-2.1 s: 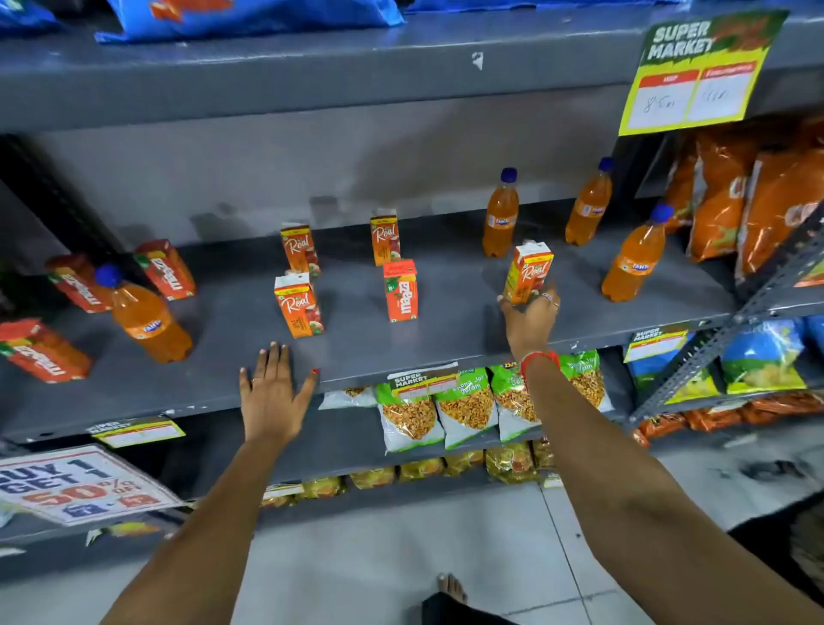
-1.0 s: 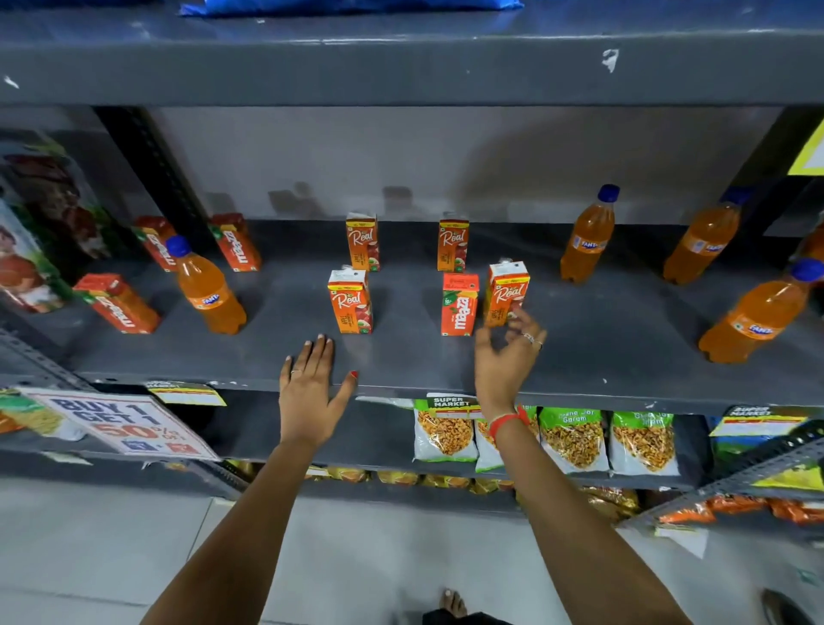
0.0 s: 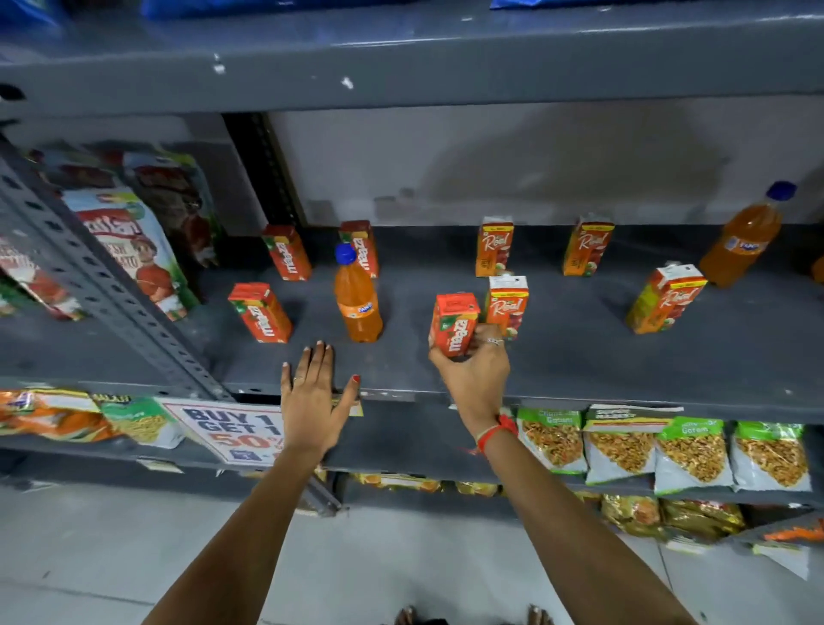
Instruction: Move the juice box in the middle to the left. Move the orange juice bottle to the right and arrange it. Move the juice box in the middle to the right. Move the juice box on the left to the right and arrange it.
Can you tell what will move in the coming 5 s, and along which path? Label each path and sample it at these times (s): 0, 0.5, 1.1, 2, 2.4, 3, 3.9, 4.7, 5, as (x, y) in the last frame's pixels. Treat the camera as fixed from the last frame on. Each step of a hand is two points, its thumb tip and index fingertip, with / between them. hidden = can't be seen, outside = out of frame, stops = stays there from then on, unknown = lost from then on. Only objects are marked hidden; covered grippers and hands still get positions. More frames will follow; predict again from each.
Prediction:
Real juice box: (666, 299) (666, 299) (666, 299) (666, 299) (666, 299) (666, 299) (616, 310) stops
red Maaza juice box: (453, 323) (411, 288) stops
orange Fanta bottle: (357, 296) (357, 296) (361, 293) (729, 315) (799, 301) (791, 308) stops
left hand: (353, 375)/(327, 348) (336, 373)/(317, 347) (335, 374)/(317, 350) (565, 394)/(538, 362) (574, 392)/(543, 362) (575, 391)/(545, 362) (569, 393)/(543, 358) (360, 378)/(329, 352) (342, 380)/(321, 352)
right hand: (429, 343)/(460, 336) (391, 307)/(422, 293) (338, 319)/(368, 297) (697, 334)/(740, 321) (771, 318)/(814, 311) (679, 319)/(721, 280) (607, 332)/(616, 304) (422, 337)/(441, 290) (407, 309)/(423, 276)

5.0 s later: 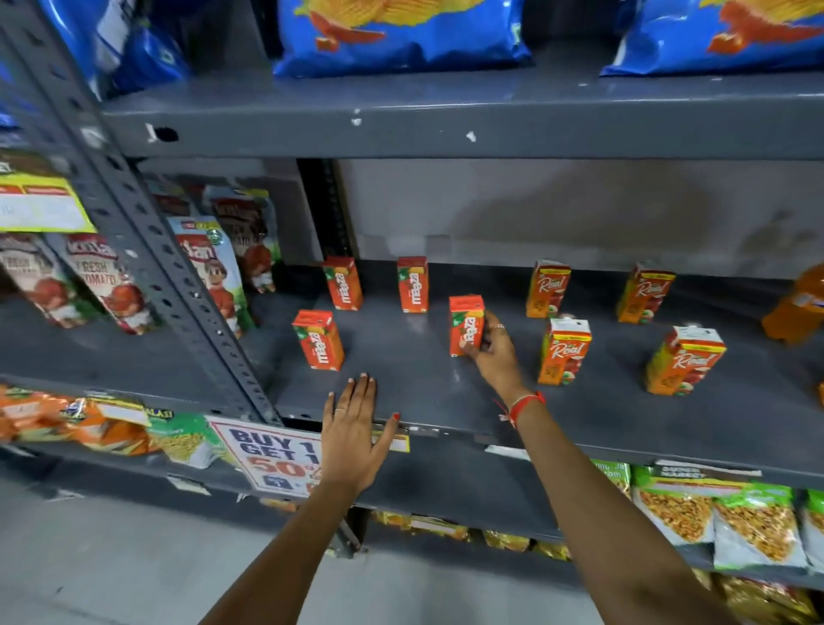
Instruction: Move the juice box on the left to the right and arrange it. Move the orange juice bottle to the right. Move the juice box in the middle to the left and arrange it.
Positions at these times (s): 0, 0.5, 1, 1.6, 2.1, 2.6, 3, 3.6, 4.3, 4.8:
red Maaza juice box: (466, 325) (415, 336) stops
left hand: (394, 413)/(372, 383) (393, 413)/(371, 382) (394, 411)/(370, 384) (590, 451)/(562, 409) (684, 453)/(645, 416) (685, 455)/(645, 415) (670, 388)/(636, 358) (663, 368)/(657, 363) (515, 399)/(525, 384) (370, 336)/(375, 340)
right hand: (460, 345)/(476, 314) (412, 354)/(427, 328) (436, 373)/(455, 338) (738, 418)/(758, 401) outside outside (765, 406)/(776, 380) (716, 379)/(705, 359) (624, 427)/(619, 407) (434, 356)/(443, 333)

